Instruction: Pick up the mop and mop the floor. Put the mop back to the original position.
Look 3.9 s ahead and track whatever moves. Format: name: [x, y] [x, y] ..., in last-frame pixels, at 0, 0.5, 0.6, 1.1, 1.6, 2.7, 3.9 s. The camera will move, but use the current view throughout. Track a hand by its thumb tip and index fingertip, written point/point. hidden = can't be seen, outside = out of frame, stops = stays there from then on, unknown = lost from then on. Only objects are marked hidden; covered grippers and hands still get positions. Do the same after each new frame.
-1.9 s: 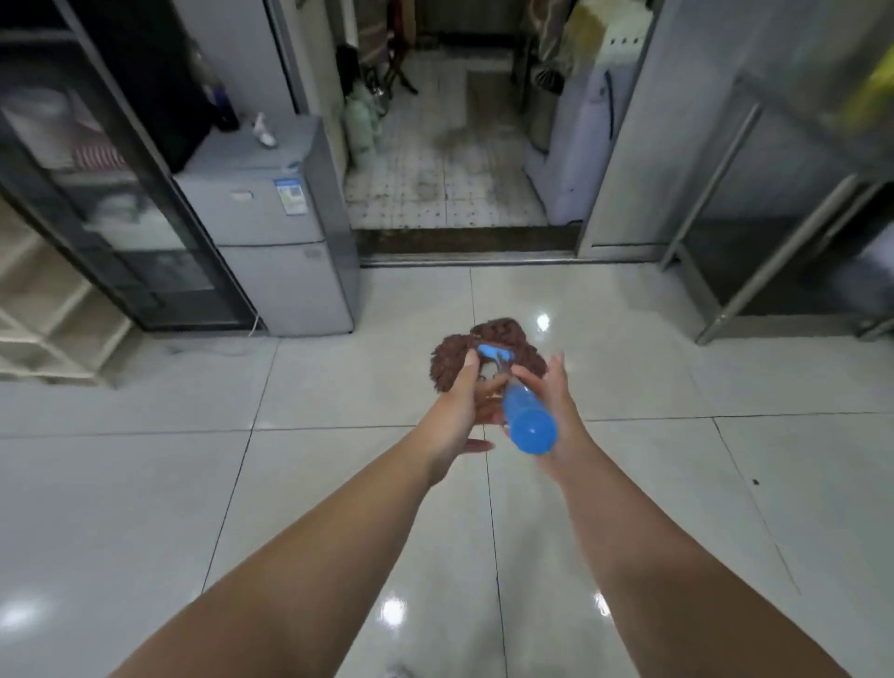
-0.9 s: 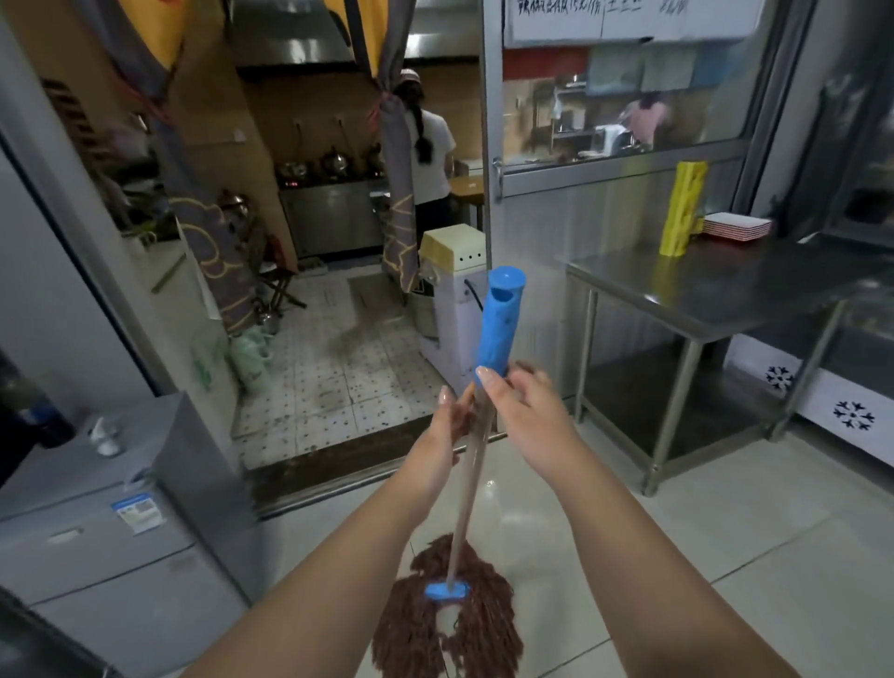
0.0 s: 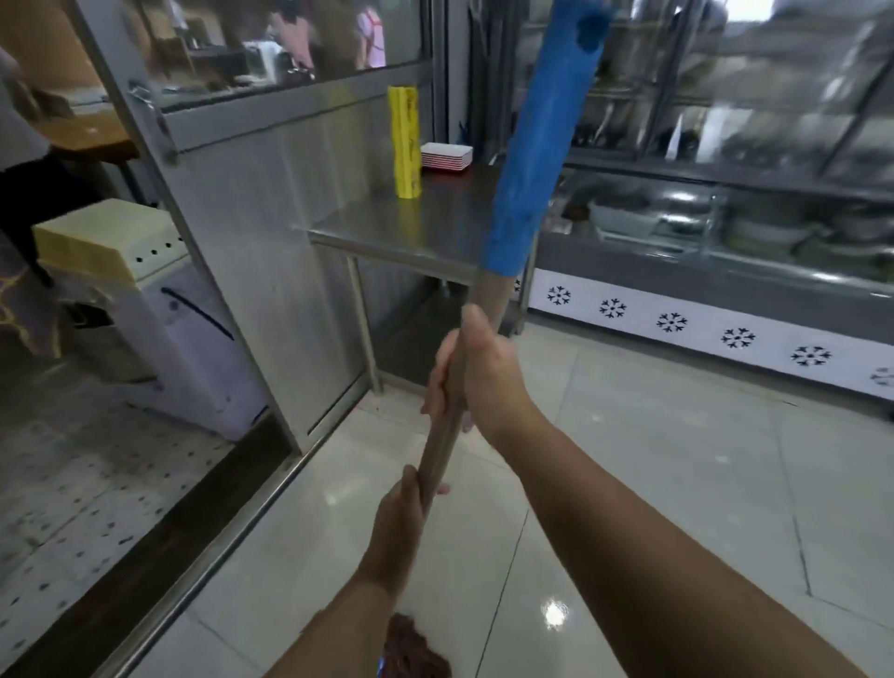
string mop with blue grip: [432, 468] [851, 450] outside outside outside outside outside
left hand: [410, 463]/[454, 487] [858, 331]/[864, 384] outside outside outside outside outside
right hand: [458, 305]/[439, 379] outside outside outside outside unknown

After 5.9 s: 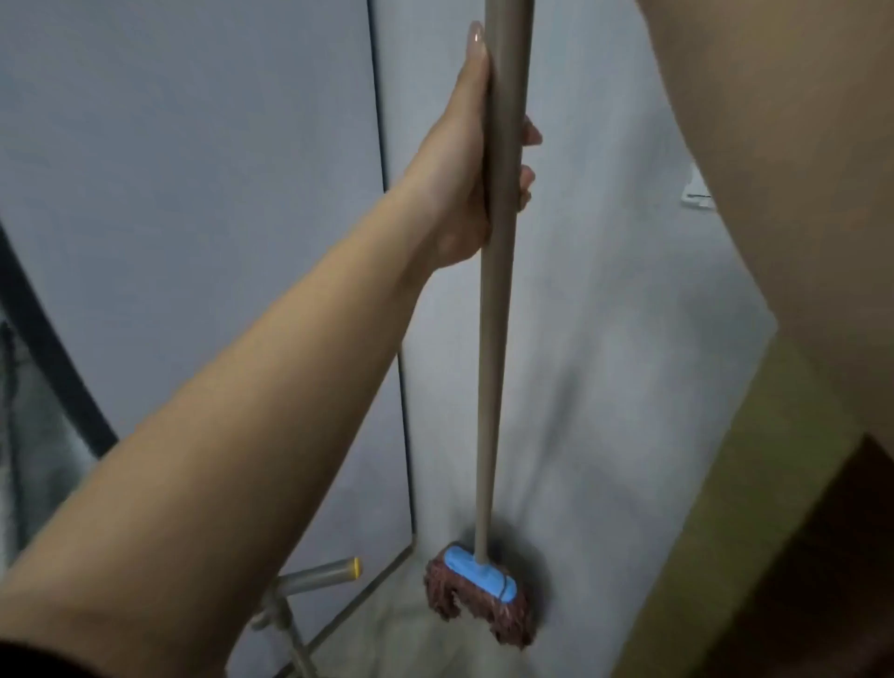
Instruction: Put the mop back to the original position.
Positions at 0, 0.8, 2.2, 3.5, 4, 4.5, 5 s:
string mop with blue grip: hidden [448, 407] [362, 483] stops
broom with yellow hanging loop: [177, 588] [177, 588] [177, 588] [177, 588] [211, 625] [196, 622] [221, 589]
long-handled gray dustpan: [296, 646] [296, 646] [296, 646] [296, 646] [236, 583] [267, 573] [293, 561]

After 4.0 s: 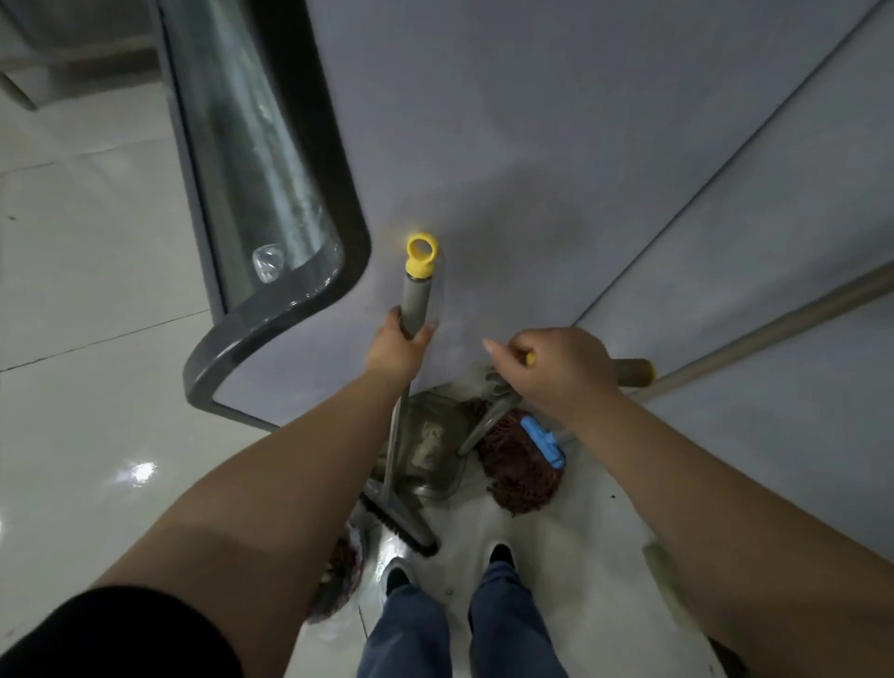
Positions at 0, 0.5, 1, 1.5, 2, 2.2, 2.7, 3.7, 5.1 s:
broom with yellow hanging loop: [401, 398] [394, 403] [418, 389] [403, 385] [447, 383] [461, 388] [506, 371] [499, 360] [556, 374]
long-handled gray dustpan: [478, 432] [506, 424] [528, 427] [510, 419] [512, 426] [507, 426] [513, 418] [511, 441] [444, 473]
left hand: [434, 317]/[409, 311] [399, 324]/[387, 331] [433, 308]/[415, 306] [417, 317]/[401, 310] [513, 337]/[484, 320] [535, 340]/[503, 320] [588, 329]/[547, 313] [601, 326]/[584, 309] [496, 403]/[540, 386]
right hand: [485, 340]/[535, 381] [537, 345]/[582, 362] [586, 330]/[637, 352] [510, 314]/[543, 345] [625, 308]/[594, 329] [591, 325]/[574, 314] [566, 357]/[546, 326] [516, 371]/[558, 323] [543, 390]/[584, 347]

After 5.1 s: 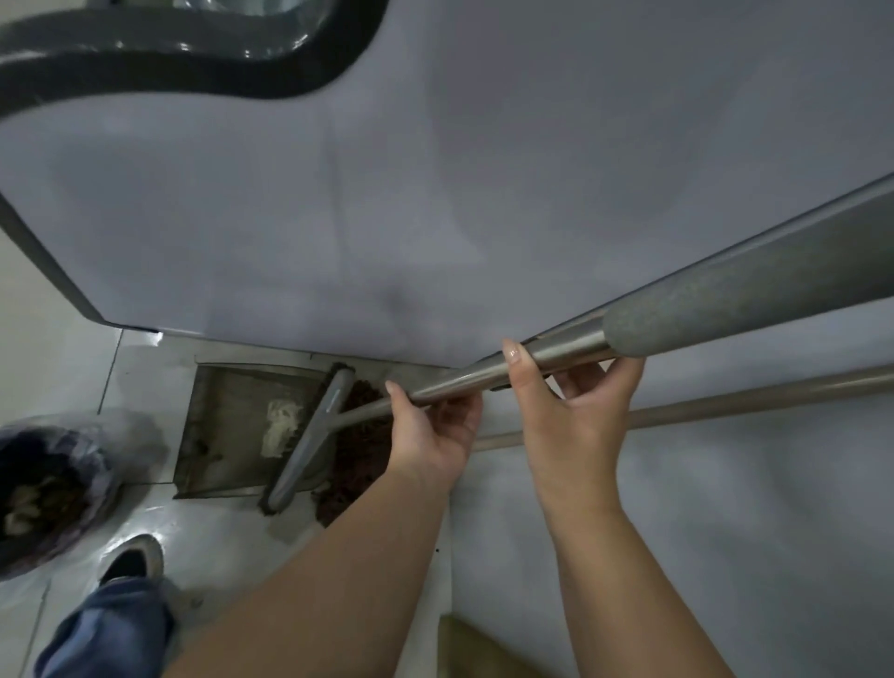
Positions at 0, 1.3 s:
long-handled gray dustpan: [286, 426] [428, 428]
left hand: [398, 370]/[458, 374] [329, 368]/[378, 384]
right hand: [503, 344]/[581, 311] [515, 304]/[594, 282]

